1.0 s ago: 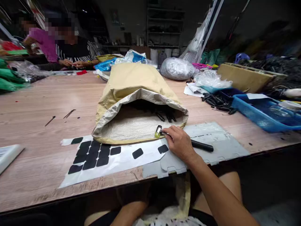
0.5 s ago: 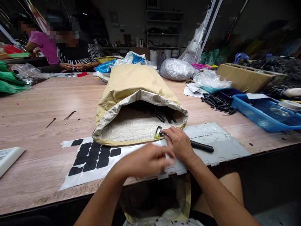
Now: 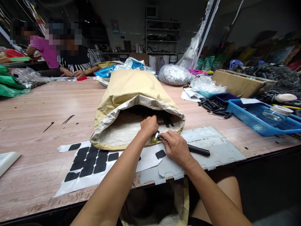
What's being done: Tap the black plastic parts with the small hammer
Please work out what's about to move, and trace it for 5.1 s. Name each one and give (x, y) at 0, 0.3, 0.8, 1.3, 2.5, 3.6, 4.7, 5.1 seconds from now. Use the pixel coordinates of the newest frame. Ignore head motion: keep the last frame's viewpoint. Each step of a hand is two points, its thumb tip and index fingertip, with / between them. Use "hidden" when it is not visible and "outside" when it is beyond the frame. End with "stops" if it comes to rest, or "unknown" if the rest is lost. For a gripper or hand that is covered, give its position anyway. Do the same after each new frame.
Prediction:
small hammer with yellow tip: (181, 145) (182, 145) (181, 145) (167, 156) (180, 142) stops
black plastic part: hidden (145, 136) (138, 153) (138, 153) (138, 152) hidden hidden hidden
left hand: (157, 124)/(156, 121) (146, 140)/(145, 136) (140, 156)/(139, 152) (141, 155)/(139, 154) (138, 156)/(138, 152) unknown
right hand: (165, 140)/(161, 137) (165, 140)/(161, 137) (165, 139)/(160, 136) (151, 150)/(141, 146) (164, 136)/(159, 134) stops

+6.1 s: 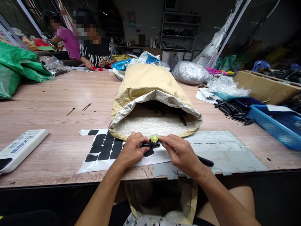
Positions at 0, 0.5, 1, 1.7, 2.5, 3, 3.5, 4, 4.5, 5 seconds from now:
small hammer with yellow tip: (182, 152) (182, 153) (192, 147) (194, 143) (194, 143) (195, 143) (195, 143) (194, 143) (195, 142) (183, 153)
black plastic part: hidden hidden (183, 119) (183, 119) (183, 119) (183, 119) (170, 130) (153, 143) (151, 145) (150, 145)
left hand: (148, 148)/(151, 145) (148, 147)/(150, 147) (148, 148)/(151, 145) (148, 147)/(150, 144) (160, 200)/(163, 190) (191, 150)/(191, 154) (180, 121)/(181, 118) (155, 146)/(156, 142) (150, 149)/(151, 145) (150, 147)/(149, 148)
right hand: (166, 143)/(158, 138) (164, 145)/(155, 139) (174, 135)/(168, 131) (177, 136)/(173, 132) (177, 135)/(174, 133) (178, 137)/(175, 136) (177, 136)/(176, 135) (177, 136)/(175, 134) (180, 133)/(175, 127) (165, 146)/(155, 140)

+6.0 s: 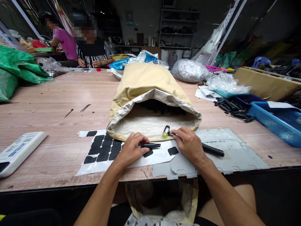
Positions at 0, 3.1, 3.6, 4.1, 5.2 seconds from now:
small hammer with yellow tip: (194, 143) (191, 140) (190, 138) (190, 139) (190, 141)
black plastic part: hidden (127, 124) (127, 124) (127, 124) (129, 133)
pile of black plastic parts: hidden (156, 119) (153, 119) (149, 120) (160, 120)
left hand: (147, 149)/(149, 145) (171, 101)/(164, 96) unknown

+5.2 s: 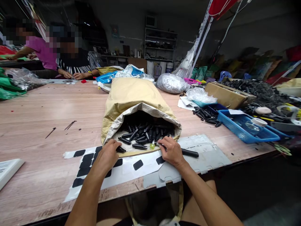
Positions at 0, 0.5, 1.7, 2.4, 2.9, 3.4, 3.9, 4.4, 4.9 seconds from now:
small hammer with yellow tip: (175, 150) (176, 152) (168, 166) (182, 158) (187, 157) (187, 156) (186, 157) (186, 157) (174, 164)
black plastic part: (120, 149) (142, 161) (137, 162) (142, 161) (157, 217) hidden hidden hidden hidden
black plastic part: (140, 147) (140, 147) (140, 147) (140, 147) (140, 147) (140, 147) (140, 149) (147, 156) (145, 161)
left hand: (114, 151)/(123, 146) (142, 164)/(145, 159) (142, 164)/(143, 162) (142, 165)/(142, 161) (160, 222)/(158, 224) (152, 209)/(155, 197) (138, 151)/(140, 148) (142, 158)/(143, 156) (145, 162)/(146, 160)
right hand: (162, 146)/(158, 143) (162, 149)/(157, 147) (157, 164)/(145, 156) (170, 152)/(163, 145) (171, 153)/(166, 148) (172, 153)/(166, 147) (171, 153)/(166, 147) (171, 153)/(166, 147) (162, 157)/(153, 150)

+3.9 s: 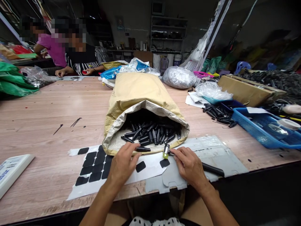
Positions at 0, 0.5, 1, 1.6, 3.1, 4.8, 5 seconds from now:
small hammer with yellow tip: (194, 163) (194, 163) (179, 173) (180, 174) (196, 165) (199, 167) (199, 166)
black plastic part: (142, 149) (150, 158) (148, 162) (149, 162) (147, 169) hidden hidden
left hand: (140, 153)/(142, 149) (144, 160)/(145, 158) (147, 165)/(148, 162) (147, 164)/(148, 161) (147, 173)/(147, 168) (157, 208)/(159, 194) (158, 223)/(162, 217)
right hand: (177, 156)/(171, 150) (177, 156)/(171, 149) (166, 162)/(156, 154) (165, 164)/(156, 156) (153, 170)/(148, 165) (185, 158)/(183, 152) (185, 158)/(182, 152)

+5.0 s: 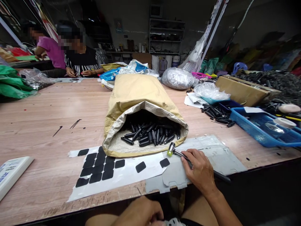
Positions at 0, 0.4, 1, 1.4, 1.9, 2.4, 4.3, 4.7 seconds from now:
small hammer with yellow tip: (198, 165) (199, 165) (198, 166) (183, 175) (182, 177) (191, 169) (196, 162) (196, 161)
black plastic part: (127, 141) (128, 141) (149, 163) (148, 162) (146, 162) (148, 162) hidden hidden
left hand: (159, 222)/(163, 216) (125, 142)/(129, 138) (150, 164)/(149, 162) (150, 166)/(150, 162) (150, 165)/(150, 162) (148, 165)/(148, 162) (166, 202)/(167, 208) (156, 159)/(155, 159)
right hand: (185, 158)/(182, 152) (185, 157)/(182, 152) (183, 157)/(180, 153) (169, 165)/(162, 157) (169, 169)/(158, 160) (179, 160)/(172, 153) (183, 156)/(178, 151) (183, 156)/(178, 151)

